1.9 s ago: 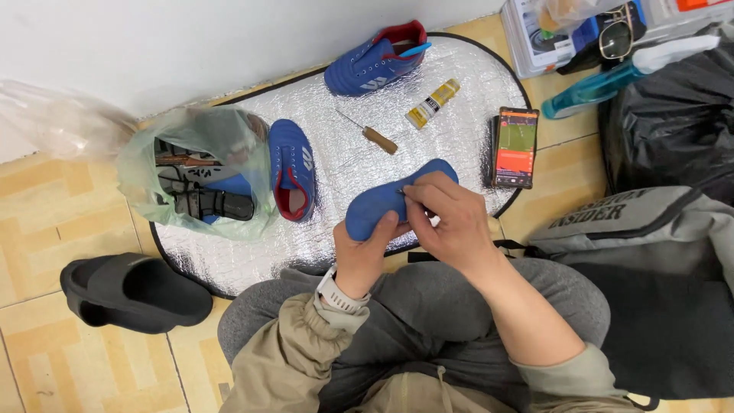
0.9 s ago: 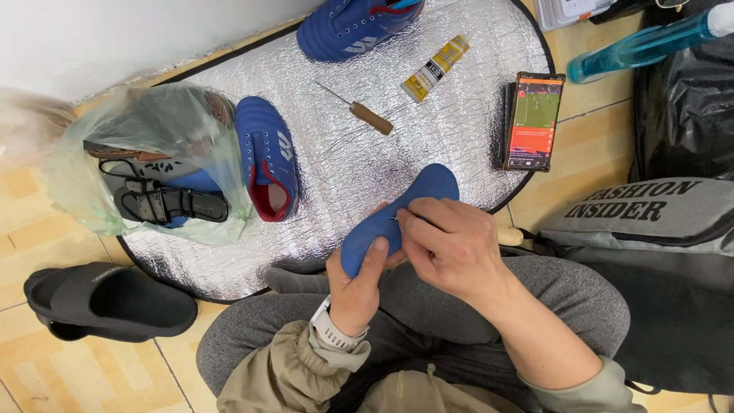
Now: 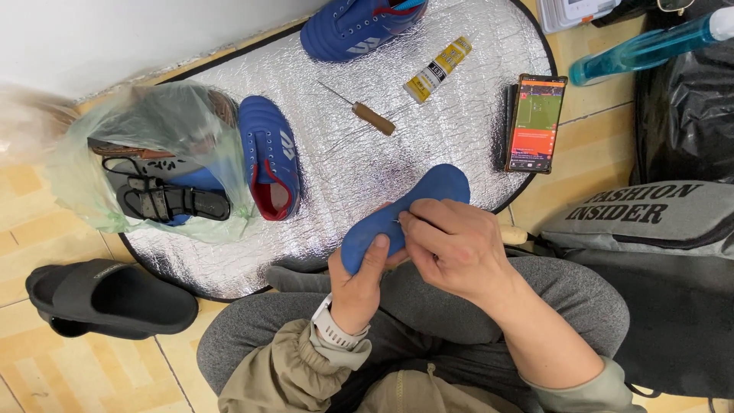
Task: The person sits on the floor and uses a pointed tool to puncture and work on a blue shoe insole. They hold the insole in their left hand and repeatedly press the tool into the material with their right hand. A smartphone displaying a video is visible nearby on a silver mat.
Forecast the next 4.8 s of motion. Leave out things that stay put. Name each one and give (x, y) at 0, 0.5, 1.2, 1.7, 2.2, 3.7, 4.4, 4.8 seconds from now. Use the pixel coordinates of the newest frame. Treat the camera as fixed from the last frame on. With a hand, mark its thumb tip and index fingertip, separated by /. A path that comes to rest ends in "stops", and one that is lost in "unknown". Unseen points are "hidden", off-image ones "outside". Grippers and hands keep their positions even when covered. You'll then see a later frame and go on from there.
left hand: (380, 238)/(399, 248) (380, 248)/(402, 259) (372, 245)/(399, 256) (375, 249)/(398, 264) (377, 249)/(398, 260) (378, 246)/(398, 253) (377, 241)/(396, 255) (373, 234)/(395, 242)

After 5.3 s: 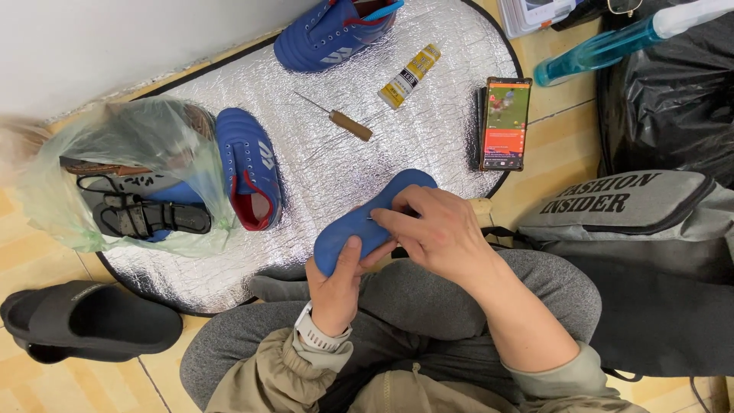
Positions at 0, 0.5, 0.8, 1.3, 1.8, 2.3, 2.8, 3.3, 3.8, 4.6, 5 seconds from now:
left hand: (352, 238)/(373, 241) (349, 236)/(367, 239) (348, 231)/(363, 235) (349, 233)/(362, 219) (344, 243)/(360, 237) (348, 235)/(365, 228) (355, 221)/(372, 251) (352, 230)/(372, 240) (353, 233)/(370, 241) (352, 237)/(364, 220) (355, 240)/(368, 231)

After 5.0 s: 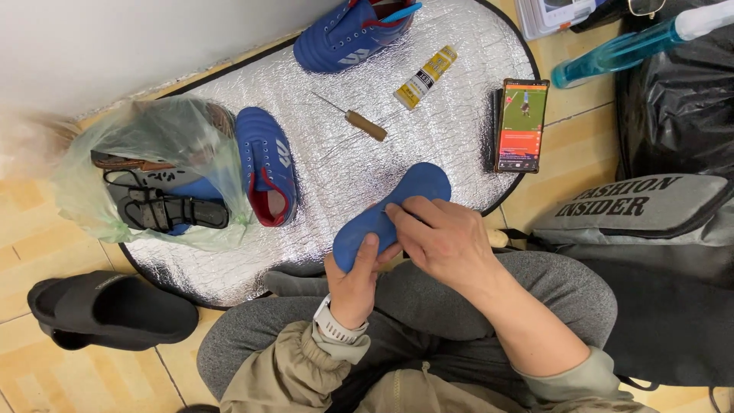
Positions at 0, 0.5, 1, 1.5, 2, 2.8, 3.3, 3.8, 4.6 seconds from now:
left hand: (368, 239)/(382, 230) (371, 232)/(393, 253) (369, 234)/(388, 261) (371, 235)/(392, 258) (369, 233)/(389, 255) (368, 232)/(387, 253) (368, 236)/(388, 248) (362, 235)/(379, 246) (365, 235)/(383, 240)

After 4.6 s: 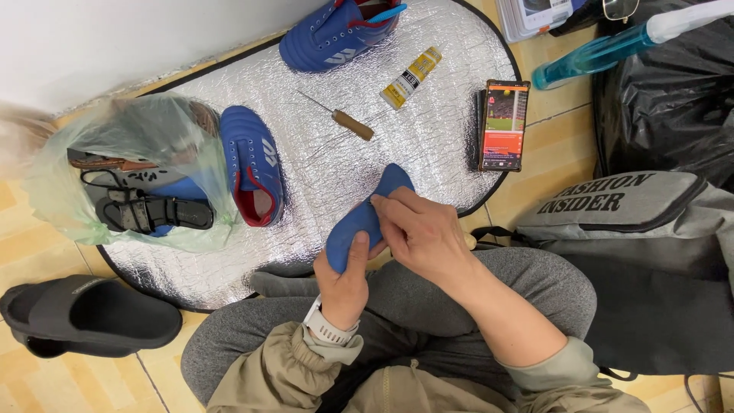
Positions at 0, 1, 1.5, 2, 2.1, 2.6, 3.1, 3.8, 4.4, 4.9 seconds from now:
blue shoe insole: (369, 217) (378, 215) (374, 218) (374, 212) (376, 209) (376, 205) (381, 205) (385, 207) stops
pointed tool with pale wooden handle: (422, 223) (422, 228) (425, 224) (439, 227) (440, 230) (434, 239) (435, 234) (433, 232) (439, 230) (432, 236)
left hand: (355, 236)/(373, 240) (349, 234)/(370, 249) (357, 236)/(378, 247) (353, 234)/(364, 213) (353, 235)/(359, 211) (351, 235)/(356, 207) (358, 239)/(368, 217) (360, 239)/(369, 217) (360, 239)/(373, 221) (359, 238)/(378, 226)
right hand: (382, 205)/(371, 211) (379, 214)/(368, 218) (386, 208)/(375, 215) (396, 211)/(386, 215) (393, 214)/(387, 222) (388, 228)/(382, 236) (390, 220)/(387, 231) (392, 217)/(385, 222) (400, 210)/(391, 218) (390, 218)/(384, 228)

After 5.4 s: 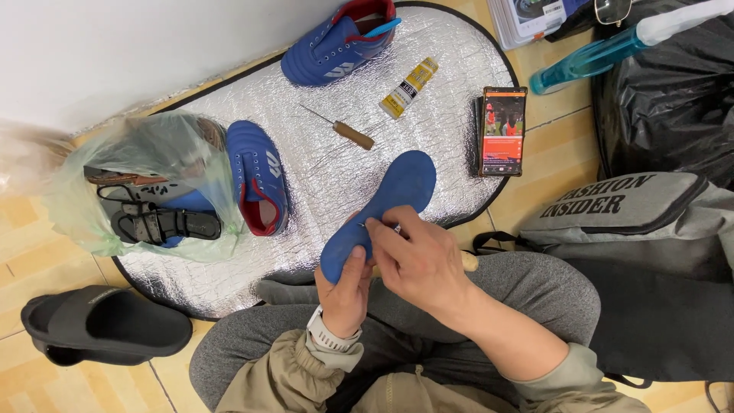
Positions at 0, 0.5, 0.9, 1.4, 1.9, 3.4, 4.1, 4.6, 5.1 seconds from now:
blue shoe insole: (377, 216) (377, 216) (377, 216) (376, 216) (375, 217) (374, 220) (384, 218) (402, 219) (384, 218)
pointed tool with pale wooden handle: (419, 244) (416, 246) (420, 238) (414, 247) (416, 244) (421, 239) (395, 238) (385, 241) (371, 235)
left hand: (355, 244)/(374, 252) (354, 248)/(368, 235) (356, 252)/(367, 238) (352, 249)/(366, 234) (352, 248)/(369, 245) (358, 243)/(382, 241) (372, 243)/(377, 210) (366, 244)/(379, 216) (347, 235)/(371, 232)
right hand: (379, 228)/(370, 233) (373, 230)/(368, 232) (379, 223)/(369, 222) (374, 231)/(361, 229) (376, 226)/(365, 224) (381, 219)/(371, 218) (412, 202)/(403, 196) (389, 200)/(393, 196) (511, 120)/(571, 98)

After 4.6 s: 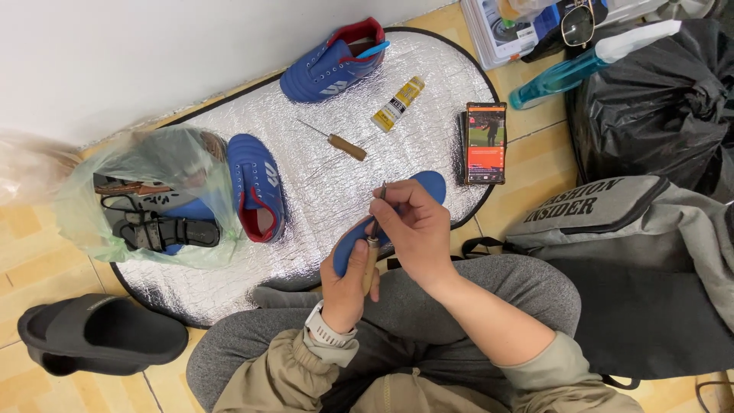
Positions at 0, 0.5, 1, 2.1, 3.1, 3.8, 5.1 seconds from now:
blue shoe insole: (388, 221) (372, 222) (370, 218) (352, 214) (319, 254) (271, 313) (353, 307)
pointed tool with pale wooden handle: (373, 241) (361, 239) (355, 235) (365, 231) (364, 341) (369, 339) (423, 290)
left hand: (355, 245)/(367, 220) (338, 239)/(361, 235) (333, 235)/(357, 243) (333, 234)/(347, 215) (314, 243)/(289, 221) (268, 293)/(233, 284) (376, 271)/(381, 289)
right hand: (374, 202)/(377, 199) (487, 133)/(540, 111) (463, 154)/(513, 112) (337, 239)/(349, 229) (334, 347)/(340, 307) (335, 362)/(348, 302) (426, 283)/(403, 281)

